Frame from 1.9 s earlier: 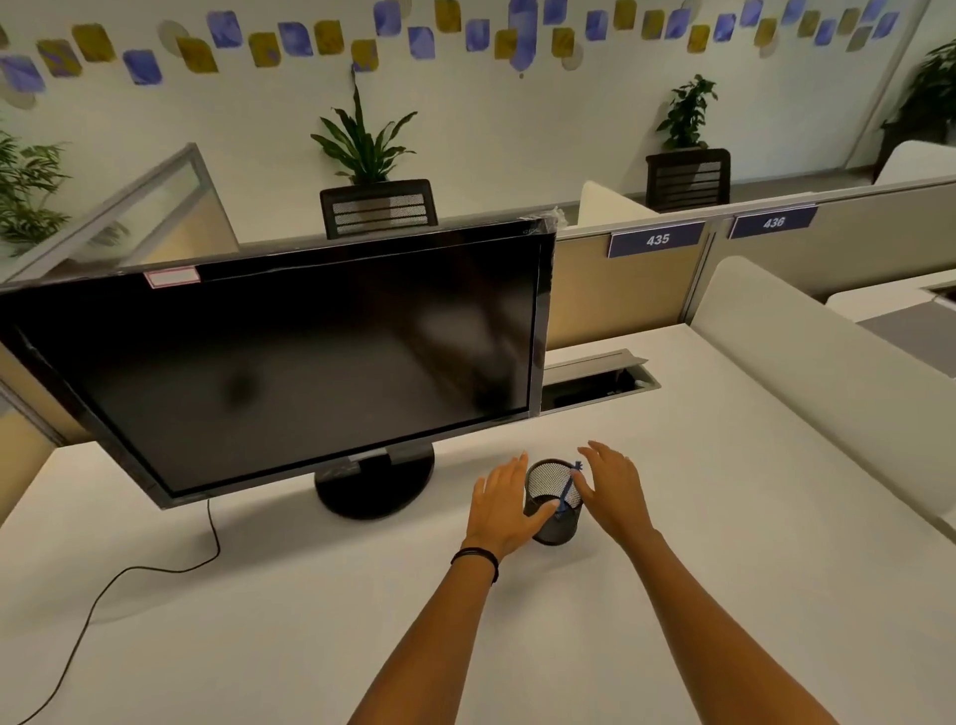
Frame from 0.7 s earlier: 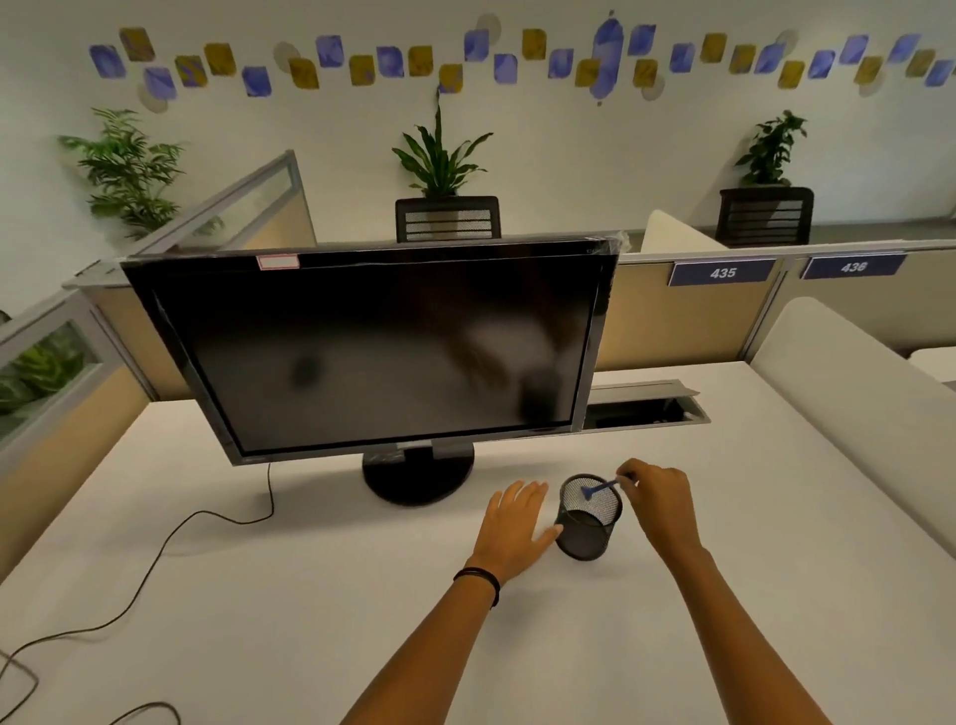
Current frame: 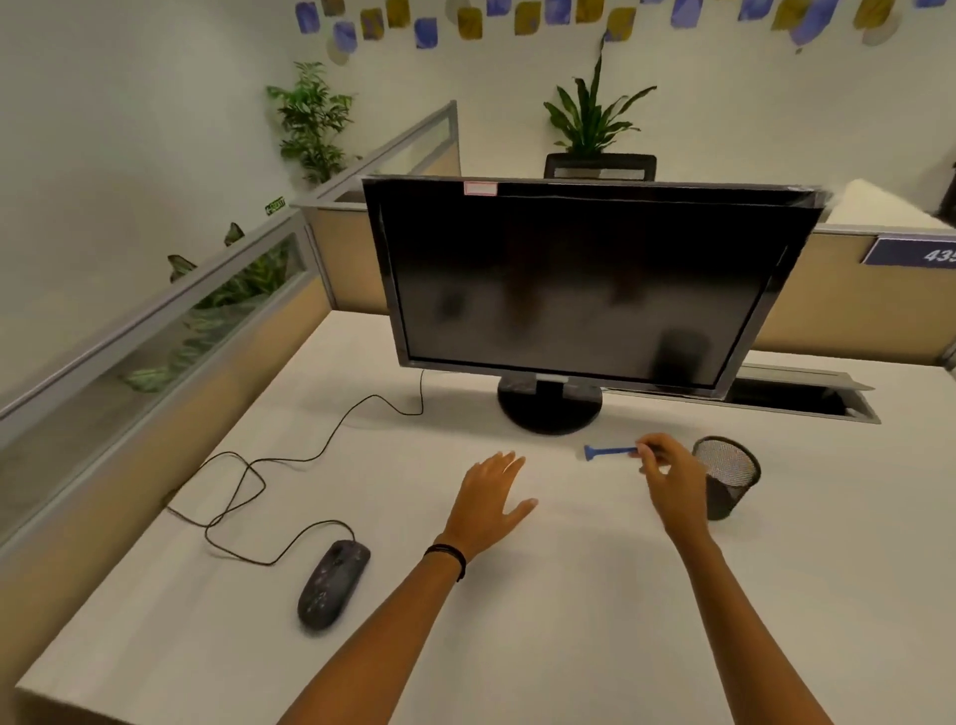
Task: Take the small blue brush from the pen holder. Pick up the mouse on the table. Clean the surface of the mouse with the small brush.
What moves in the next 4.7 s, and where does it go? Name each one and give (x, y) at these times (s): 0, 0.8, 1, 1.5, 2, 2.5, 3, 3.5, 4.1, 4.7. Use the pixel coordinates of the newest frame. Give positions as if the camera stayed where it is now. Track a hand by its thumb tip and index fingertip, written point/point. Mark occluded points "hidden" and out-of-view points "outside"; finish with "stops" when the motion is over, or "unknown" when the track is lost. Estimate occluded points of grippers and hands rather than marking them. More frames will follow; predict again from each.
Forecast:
small blue brush: (614, 451) (473, 525) (459, 537) (446, 549) (442, 539) (381, 565) (264, 646) (202, 703) outside outside
dark wired computer mouse: (333, 584) (336, 568) (332, 577) (330, 587) (322, 592) (261, 624) outside outside outside outside
left hand: (539, 497)/(519, 457) (365, 558)/(332, 528) (359, 585)/(318, 551) (355, 614)/(309, 602) (345, 611)/(306, 596) (280, 657)/(247, 618) outside/(150, 684) outside outside outside
right hand: (638, 448)/(636, 443) (507, 518)/(502, 517) (493, 529)/(487, 527) (480, 538)/(475, 537) (478, 530)/(474, 528) (422, 555)/(417, 551) (327, 612)/(308, 609) (276, 661)/(253, 665) (256, 694)/(223, 711) (234, 703)/outside

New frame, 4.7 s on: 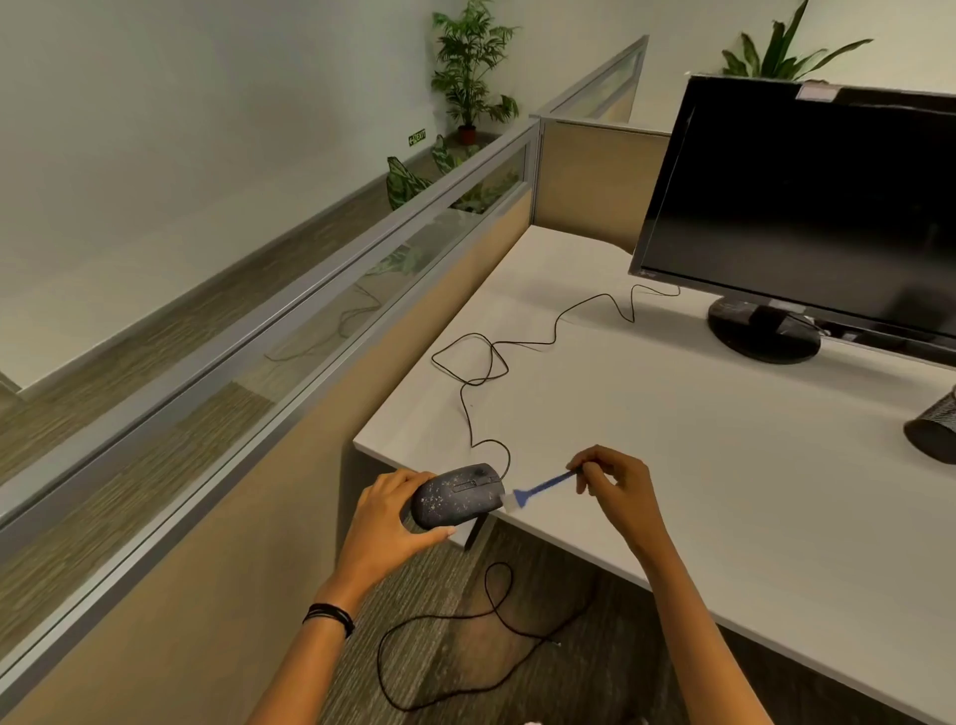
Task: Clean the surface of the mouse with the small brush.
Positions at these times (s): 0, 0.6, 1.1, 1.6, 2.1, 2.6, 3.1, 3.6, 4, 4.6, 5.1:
small blue brush: (545, 484) (535, 465) (534, 471) (526, 472) (525, 477) (529, 497) (527, 496) (527, 495) (522, 484) (526, 492) (527, 503)
left hand: (457, 525)/(438, 472) (452, 527)/(434, 473) (448, 529)/(429, 477) (447, 530)/(428, 477) (448, 532)/(431, 479) (448, 532)/(431, 478) (448, 531)/(430, 478) (449, 531)/(431, 479) (450, 534)/(431, 480) (446, 537)/(426, 481) (444, 542)/(423, 486)
right hand: (586, 464)/(565, 468) (582, 461)/(561, 463) (579, 465)/(558, 469) (570, 463)/(547, 466) (569, 463)/(548, 466) (568, 468)/(547, 474) (567, 468)/(544, 474) (567, 468)/(544, 472) (562, 467)/(540, 471) (564, 470)/(542, 475) (565, 475)/(544, 480)

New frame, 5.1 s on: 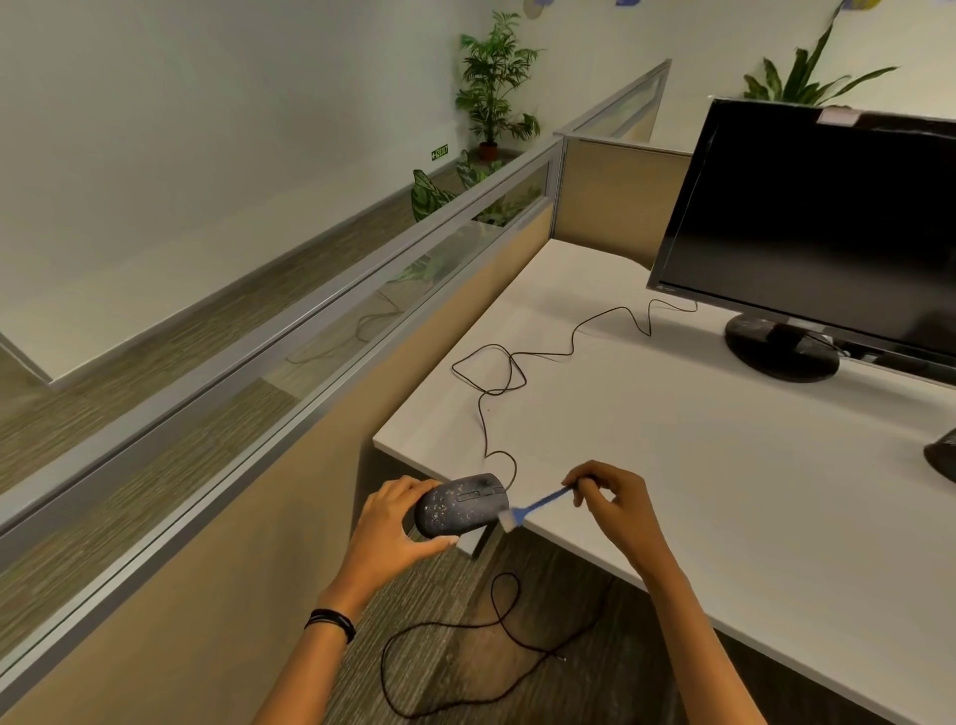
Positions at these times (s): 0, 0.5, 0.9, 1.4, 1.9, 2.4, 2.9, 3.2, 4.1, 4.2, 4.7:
small blue brush: (542, 502) (540, 489) (539, 485) (538, 503) (543, 511) (524, 485) (520, 474) (531, 487) (522, 495) (527, 502) (521, 489)
dark wired computer mouse: (460, 505) (460, 509) (459, 511) (459, 511) (458, 511) (455, 520) (452, 525) stops
left hand: (461, 536)/(442, 482) (461, 540)/(443, 484) (461, 544)/(441, 486) (462, 540)/(443, 485) (460, 543)/(440, 486) (453, 551)/(436, 490) (448, 557)/(433, 497) stops
right hand: (581, 478)/(561, 481) (573, 472)/(554, 476) (577, 470)/(556, 471) (569, 479)/(551, 484) (567, 486)/(552, 492) (554, 468)/(536, 473) (551, 458)/(532, 461) (559, 463)/(542, 471) (551, 483)/(533, 486) stops

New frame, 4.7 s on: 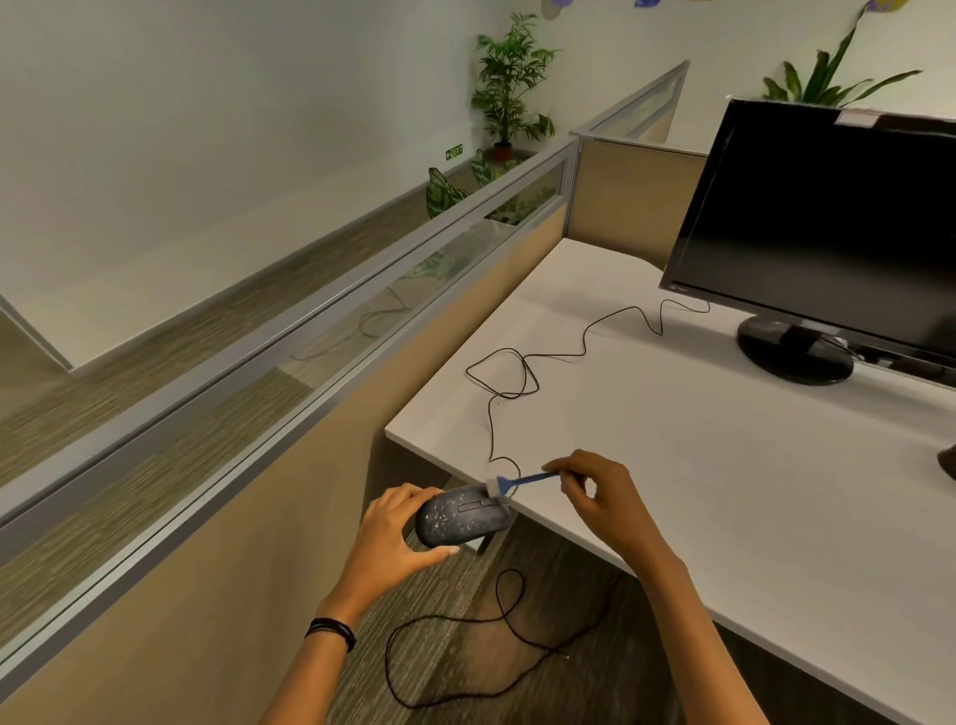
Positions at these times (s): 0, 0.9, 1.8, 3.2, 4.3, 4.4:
small blue brush: (530, 478) (525, 488) (514, 472) (514, 472) (507, 477) (503, 465)
dark wired computer mouse: (463, 514) (469, 509) (467, 496) (467, 482) stops
left hand: (463, 546)/(444, 488) (470, 539)/(453, 484) (466, 524)/(449, 470) (467, 509)/(452, 460) stops
right hand: (560, 474)/(540, 473) (555, 480)/(538, 483) (544, 463)/(529, 465) (541, 456)/(524, 460) stops

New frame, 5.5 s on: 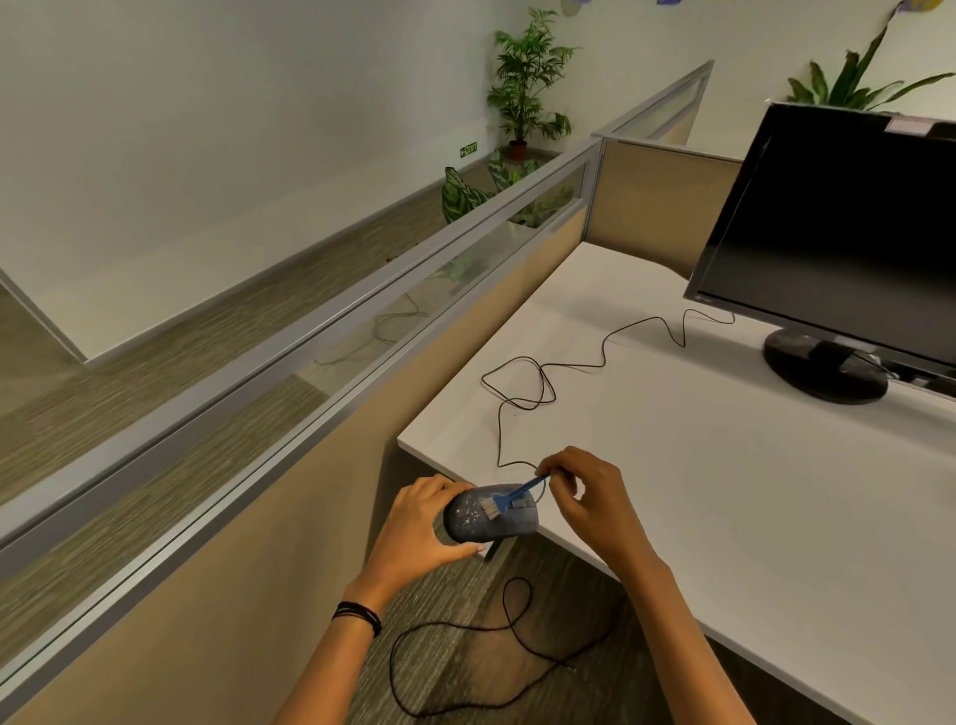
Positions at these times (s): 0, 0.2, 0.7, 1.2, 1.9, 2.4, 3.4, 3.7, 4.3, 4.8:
small blue brush: (521, 489) (530, 486) (520, 500) (513, 496) (521, 474) (511, 483) (502, 482) (502, 482) (497, 495) (512, 477)
dark wired computer mouse: (490, 513) (489, 513) (486, 513) (482, 514) (479, 519) (474, 521) (468, 524) (469, 528) (471, 530) (475, 533)
left hand: (486, 541)/(475, 484) (488, 544)/(475, 486) (482, 544)/(469, 484) (480, 545)/(466, 487) (476, 550)/(462, 489) (472, 551)/(457, 493) (464, 554)/(450, 493) (466, 558)/(452, 498) (469, 562)/(454, 500) (474, 565)/(459, 504)
right hand: (548, 472)/(535, 474) (553, 470)/(541, 473) (552, 478)/(533, 483) (545, 483)/(528, 487) (549, 469)/(536, 466) (539, 469)/(526, 470) (535, 462)/(520, 465) (533, 464)/(520, 468) (529, 470)/(515, 473) (541, 465)/(527, 462)

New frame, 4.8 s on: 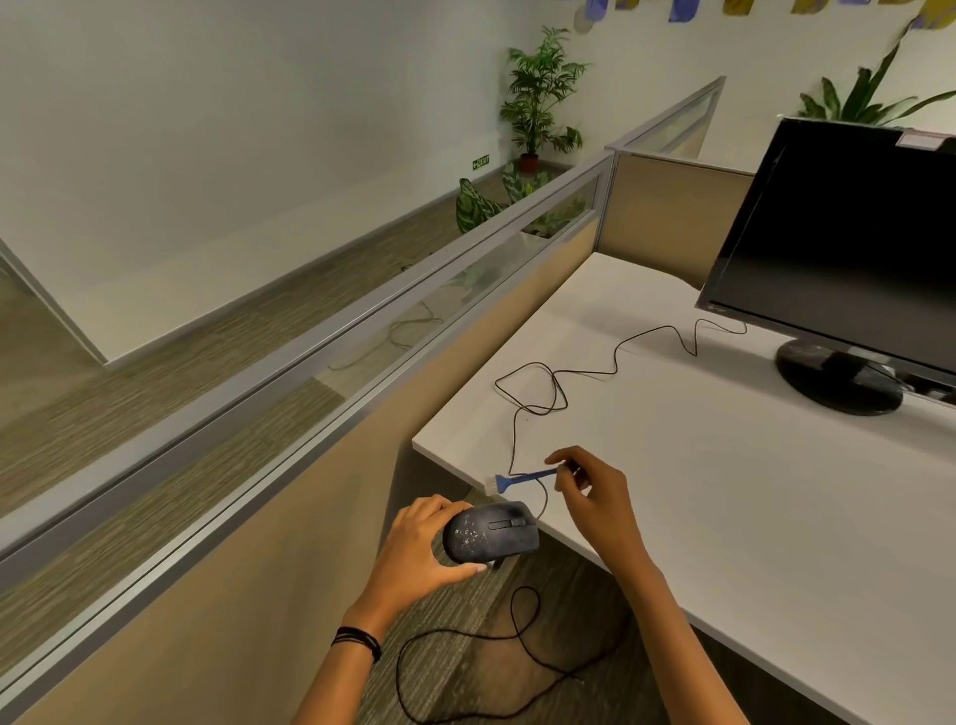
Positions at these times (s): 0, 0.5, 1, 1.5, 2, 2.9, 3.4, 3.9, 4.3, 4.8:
small blue brush: (527, 477) (521, 493) (522, 499) (518, 519) (517, 497) (518, 507) (505, 508) (496, 517) stops
dark wired computer mouse: (490, 532) (491, 532) (488, 529) (488, 526) (484, 520) (481, 514) (479, 513) stops
left hand: (490, 563)/(474, 503) (490, 564)/(474, 502) (487, 559)/(471, 499) (488, 556)/(472, 500) (483, 548)/(467, 495) (483, 543)/(465, 491) (482, 539)/(462, 493) stops
right hand: (556, 466)/(543, 462) (550, 473)/(539, 469) (555, 484)/(535, 488) (551, 503)/(532, 508) (550, 494)/(532, 492) (554, 494)/(536, 498) (540, 499)/(523, 499) (527, 500)/(511, 504) (520, 502)/(507, 506) (509, 500)/(502, 506)

